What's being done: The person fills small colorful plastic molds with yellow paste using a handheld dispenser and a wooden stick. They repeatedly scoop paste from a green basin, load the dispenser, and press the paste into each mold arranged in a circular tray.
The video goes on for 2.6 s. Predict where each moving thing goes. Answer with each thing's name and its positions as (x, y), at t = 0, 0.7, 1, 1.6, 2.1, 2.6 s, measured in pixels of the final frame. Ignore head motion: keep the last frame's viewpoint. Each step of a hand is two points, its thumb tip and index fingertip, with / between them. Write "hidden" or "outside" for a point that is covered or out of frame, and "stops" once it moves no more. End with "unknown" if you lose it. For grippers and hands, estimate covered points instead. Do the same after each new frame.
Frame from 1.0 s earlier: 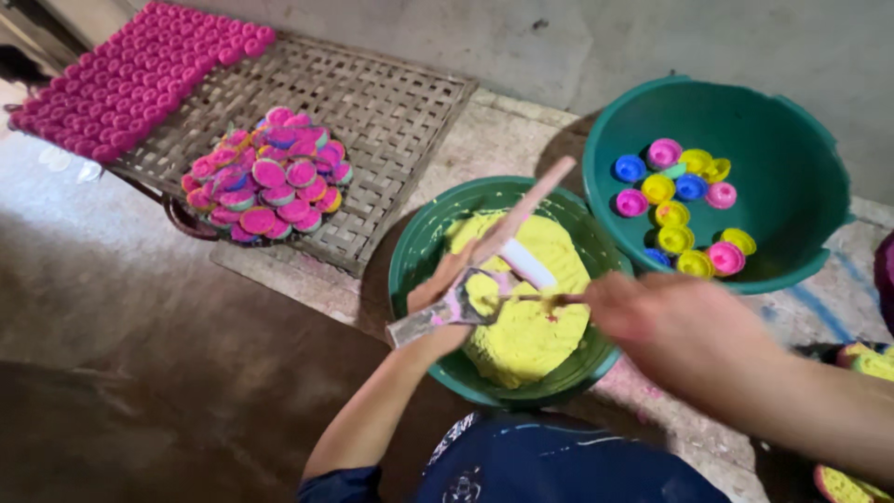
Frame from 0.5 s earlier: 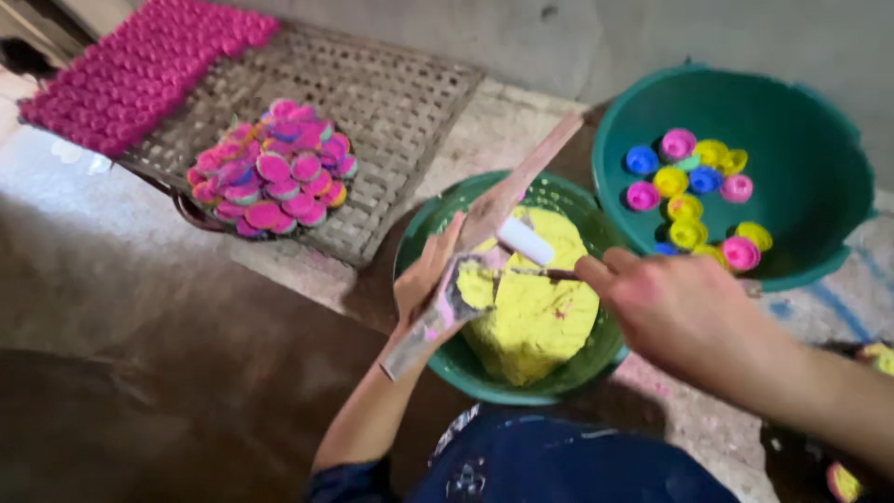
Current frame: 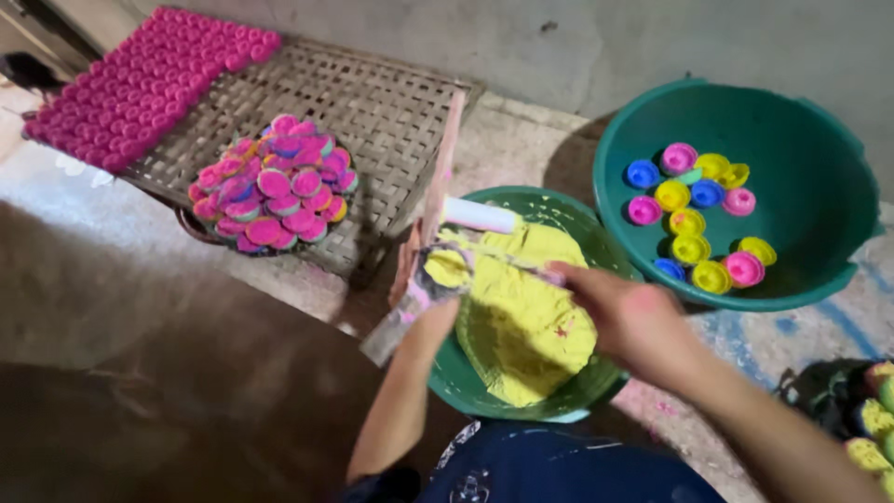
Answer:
handheld metal paste press dispenser: (434, 260) (443, 238) (457, 286) (467, 254) (486, 284) (491, 287)
thin scooping stick: (520, 264) (509, 305) (581, 229) (589, 266) (620, 268) (620, 270)
left hand: (475, 261)/(430, 217) (472, 249)/(451, 212) (450, 330)/(470, 298) (480, 300)/(488, 267) (489, 330)/(500, 305) (496, 332)/(506, 299)
right hand: (567, 303)/(549, 262) (559, 328)/(544, 293) (628, 260)/(611, 219) (596, 293)/(585, 264) (633, 296)/(626, 262) (637, 298)/(634, 267)

